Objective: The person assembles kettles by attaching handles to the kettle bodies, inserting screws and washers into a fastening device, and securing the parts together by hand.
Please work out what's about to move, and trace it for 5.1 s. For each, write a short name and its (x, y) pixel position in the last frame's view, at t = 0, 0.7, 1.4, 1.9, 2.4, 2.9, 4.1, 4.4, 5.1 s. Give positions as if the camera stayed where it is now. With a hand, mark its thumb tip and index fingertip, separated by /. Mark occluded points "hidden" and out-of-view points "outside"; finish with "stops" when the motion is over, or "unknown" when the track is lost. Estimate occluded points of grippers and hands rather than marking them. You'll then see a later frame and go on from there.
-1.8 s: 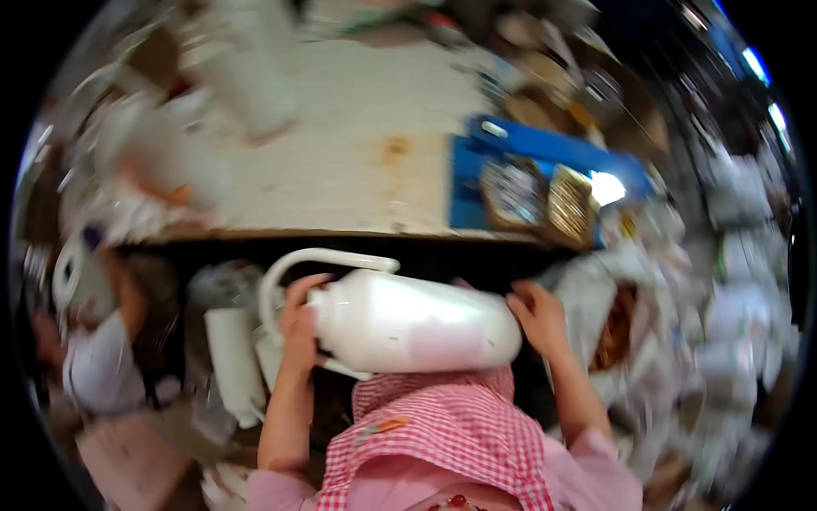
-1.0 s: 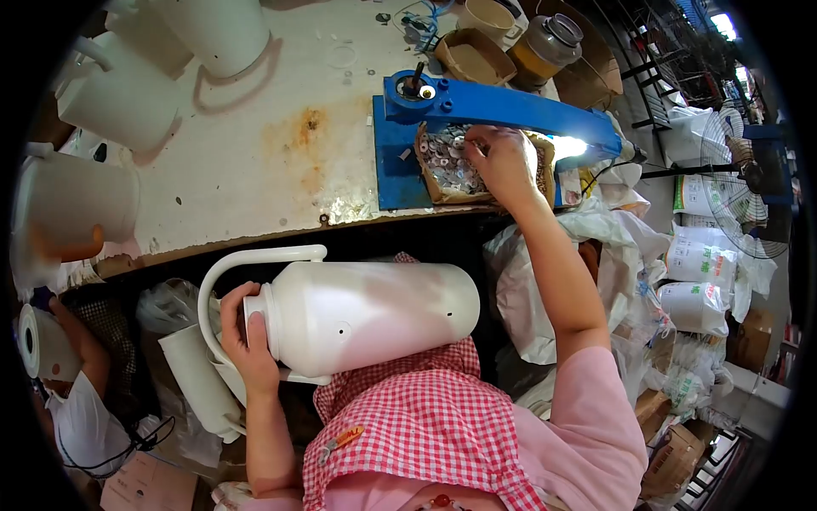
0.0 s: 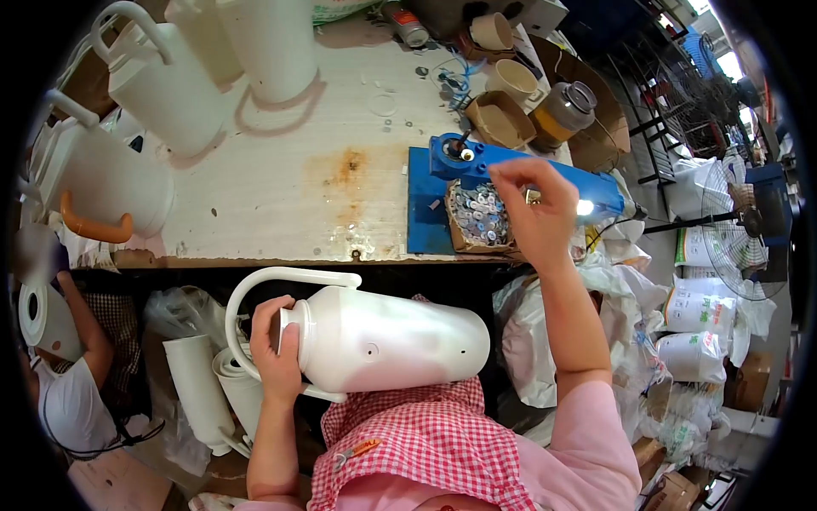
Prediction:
small silver washer: (489, 167) (466, 131) hidden hidden hidden hidden hidden hidden hidden
small brass screw: hidden hidden hidden hidden (534, 210) (530, 199) (457, 131) (468, 130) hidden
right hand: (499, 176)/(499, 170) (481, 140)/(480, 137) (544, 216)/(544, 211) (536, 213)/(534, 210) (534, 221)/(536, 216) (535, 207)/(534, 192) (462, 130)/(466, 126) (474, 138)/(480, 132) (481, 221)/(481, 217)

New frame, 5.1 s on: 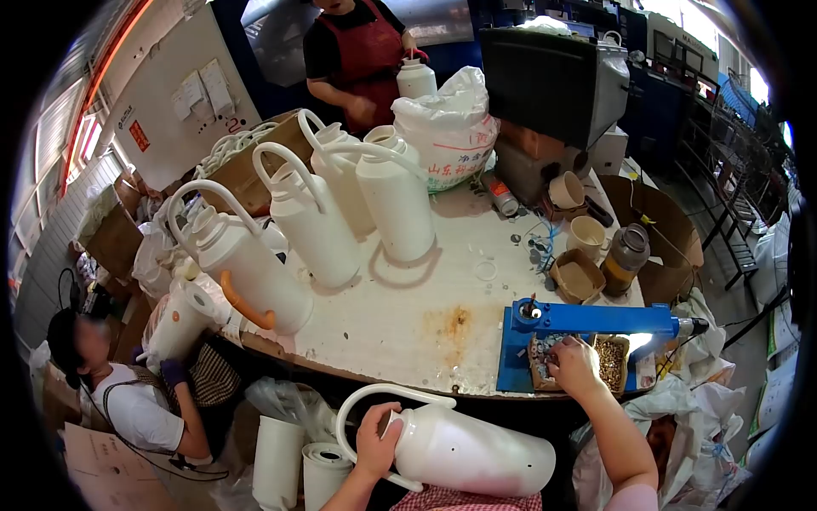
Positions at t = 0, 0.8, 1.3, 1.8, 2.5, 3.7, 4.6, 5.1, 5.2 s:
white kettle body: (470, 455) (469, 451) (472, 448) (470, 446) (405, 382) (560, 317) (579, 324) stops
small silver washer: hidden (556, 359) (555, 309) (529, 290) hidden hidden hidden hidden hidden
left hand: (398, 423)/(396, 406) (400, 420)/(398, 404) (398, 420)/(400, 404) (398, 420)/(399, 403) (275, 389)/(289, 388) (471, 296)/(475, 292) (535, 295)/(534, 271) stops
right hand: (554, 361)/(553, 359) (560, 364)/(558, 362) (562, 320)/(562, 314) (540, 301)/(538, 298) (480, 378)/(474, 366) (638, 329)/(642, 310) (660, 446)/(657, 450) (635, 460)/(638, 447) (644, 458)/(651, 447)

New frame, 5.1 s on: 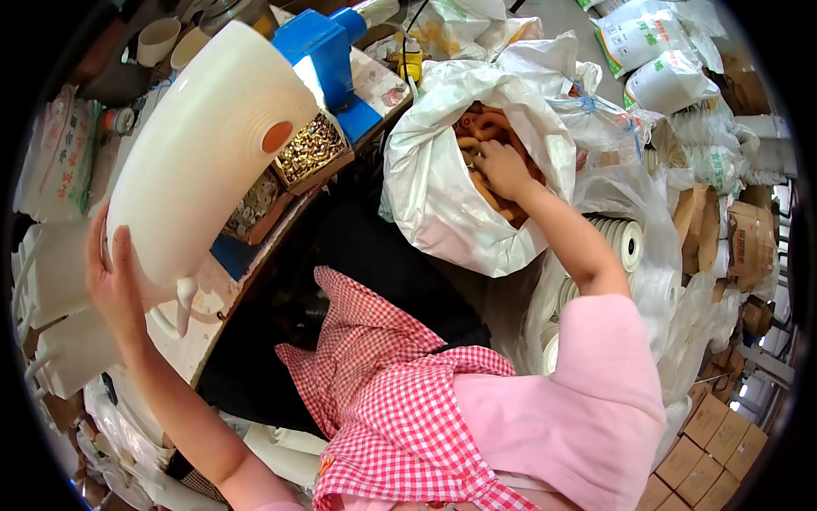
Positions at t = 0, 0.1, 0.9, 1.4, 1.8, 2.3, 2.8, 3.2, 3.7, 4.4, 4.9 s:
white kettle body: (204, 156) (203, 159) (170, 184) (148, 257) (163, 265) (162, 265) (139, 265) (132, 266) (131, 266) (163, 209) (161, 187)
orange handle: hidden (491, 170) (470, 137) (97, 238) (111, 228) (98, 242) (83, 242) (86, 237) (88, 234) (109, 176) (102, 140)
left hand: (117, 223)/(106, 201) (116, 229)/(106, 207) (123, 241)/(102, 214) (123, 251)/(103, 234) (126, 249)/(106, 231) (128, 250)/(109, 234) (126, 251)/(103, 237) (125, 250)/(96, 236) (126, 252)/(98, 236) (128, 249)/(88, 231) (93, 184)/(90, 183)
right hand: (482, 175)/(473, 159) (490, 169)/(487, 152) (444, 130)/(427, 105) (75, 252)/(89, 232) (84, 219)/(96, 212) (88, 240)/(94, 222) (97, 257)/(85, 230) (99, 254)/(86, 225) (102, 253)/(90, 222) (244, 48)/(258, 17) (250, 59)/(249, 58)

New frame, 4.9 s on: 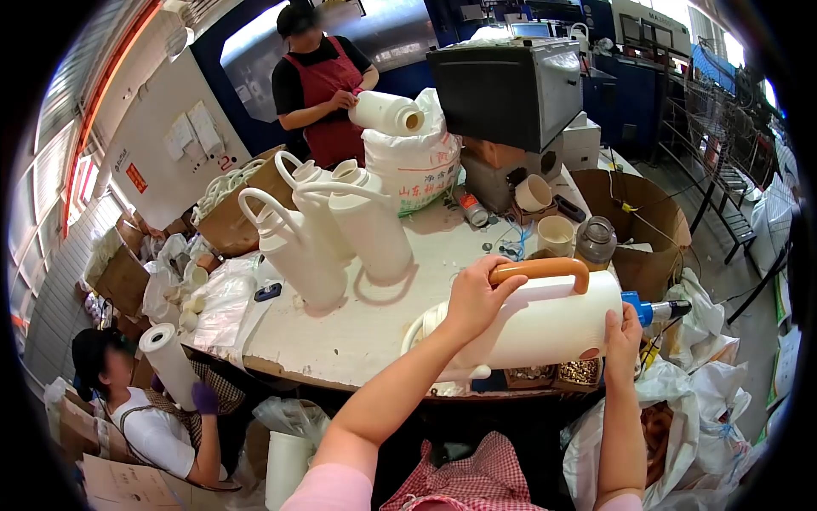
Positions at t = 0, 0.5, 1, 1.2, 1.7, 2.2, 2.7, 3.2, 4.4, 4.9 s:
white kettle body: (536, 321) (436, 317) (382, 387) (384, 384) (391, 385) (389, 383) (389, 379) (393, 379) stops
orange handle: (541, 268) (415, 266) (362, 353) (363, 354) (374, 355) (369, 354) (370, 351) (366, 357) stops
small brass screw: hidden hidden hidden hidden hidden hidden (579, 349) (487, 299) stops
left hand: (522, 279)/(509, 269) (391, 277)/(382, 274) (340, 363)/(329, 355) (344, 364)/(333, 355) (355, 364)/(343, 354) (352, 365)/(340, 357) (352, 364)/(340, 354) (344, 366)/(331, 357) (332, 366)/(321, 357) (328, 365)/(318, 357)
right hand: (611, 309)/(607, 304) (587, 350)/(586, 347) (543, 354)/(548, 346) (544, 354)/(549, 348) (548, 349)/(555, 344) (573, 363)/(576, 361) (573, 360)/(577, 354) (490, 297)/(488, 291) (521, 350)/(523, 347) (531, 353)/(529, 347)

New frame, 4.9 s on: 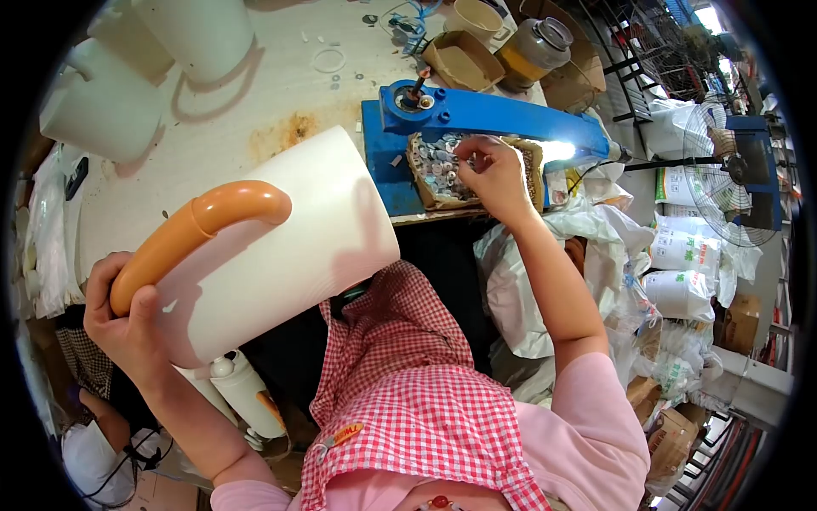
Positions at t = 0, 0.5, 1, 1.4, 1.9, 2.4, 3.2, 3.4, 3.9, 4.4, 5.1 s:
white kettle body: (271, 252) (270, 248) (270, 250) (275, 251) (270, 239) (379, 93) (393, 121) (401, 128) (419, 139) (428, 121) (437, 153)
orange handle: (194, 225) (194, 230) (196, 231) (204, 230) (189, 216) (321, 17) (359, 28) (366, 24) (396, 39) (405, 45) (316, 79)
small silver washer: (458, 157) (446, 67) (426, 67) (425, 65) hidden hidden hidden hidden hidden hidden hidden
left hand: (149, 285)/(133, 266) (155, 282)/(133, 263) (160, 286)/(135, 266) (172, 282)/(142, 266) (155, 272)/(131, 260) (271, 43)/(226, 39) (404, 30)/(362, 18) (438, 41)/(400, 38) (450, 68)/(407, 53) (447, 73)/(404, 53) (367, 61)/(342, 54)
right hand: (463, 165)/(460, 156) (459, 79)/(462, 72) (443, 74)/(451, 76) (444, 81)/(446, 76) (430, 157)/(426, 142) (497, 113)/(472, 86) (487, 109)/(457, 98) (482, 109)/(455, 99) (481, 110)/(453, 104) (479, 110)/(456, 110) (518, 185)/(533, 167)

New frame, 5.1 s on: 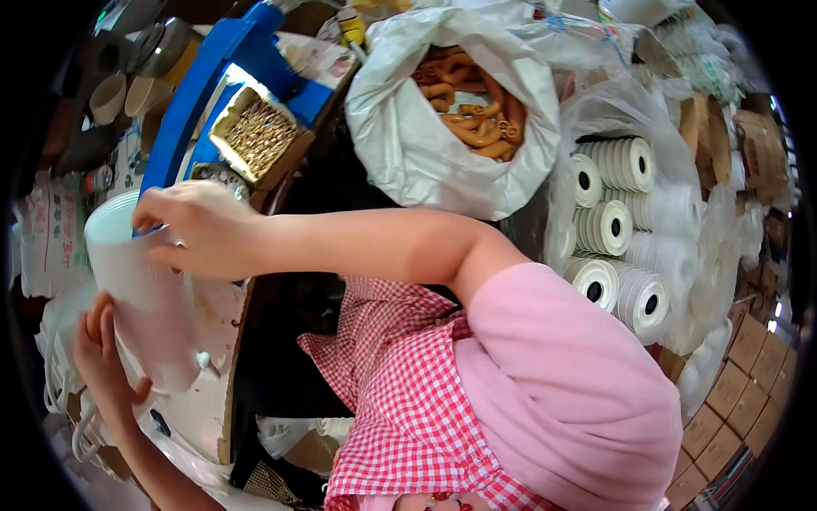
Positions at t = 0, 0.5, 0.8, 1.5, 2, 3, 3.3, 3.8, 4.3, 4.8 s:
white kettle body: (147, 296) (296, 346) (350, 314) (354, 309) (305, 353) (259, 373) (256, 422) (246, 421) (261, 423) outside
orange handle: (108, 347) (219, 456) (258, 401) (269, 380) (282, 402) (260, 418) (285, 419) (298, 419) (303, 421) outside
white round kettle base: hidden hidden hidden hidden hidden (366, 204) (255, 249) (261, 261) (244, 277) (173, 453)
clear plastic bag of bases: (619, 217) (622, 225) (613, 227) (657, 244) (599, 243) (599, 243) (599, 243) (599, 243) hidden hidden
left hand: (101, 318)/(101, 318) (213, 425)/(210, 404) (262, 355)/(257, 344) (266, 343)/(266, 331) (301, 397)/(271, 371) (296, 426)/(276, 412) (320, 421)/(281, 404) (340, 416)/(300, 406) (342, 417)/(302, 403) outside
right hand: (166, 250)/(160, 219) (660, 222)/(673, 221) (681, 261)/(682, 265) (692, 215)/(702, 204) (560, 158)/(558, 151) (378, 230)/(361, 197) (307, 319)/(230, 270) (273, 332)/(239, 287) (216, 265)/(219, 241) (267, 166)/(272, 186)

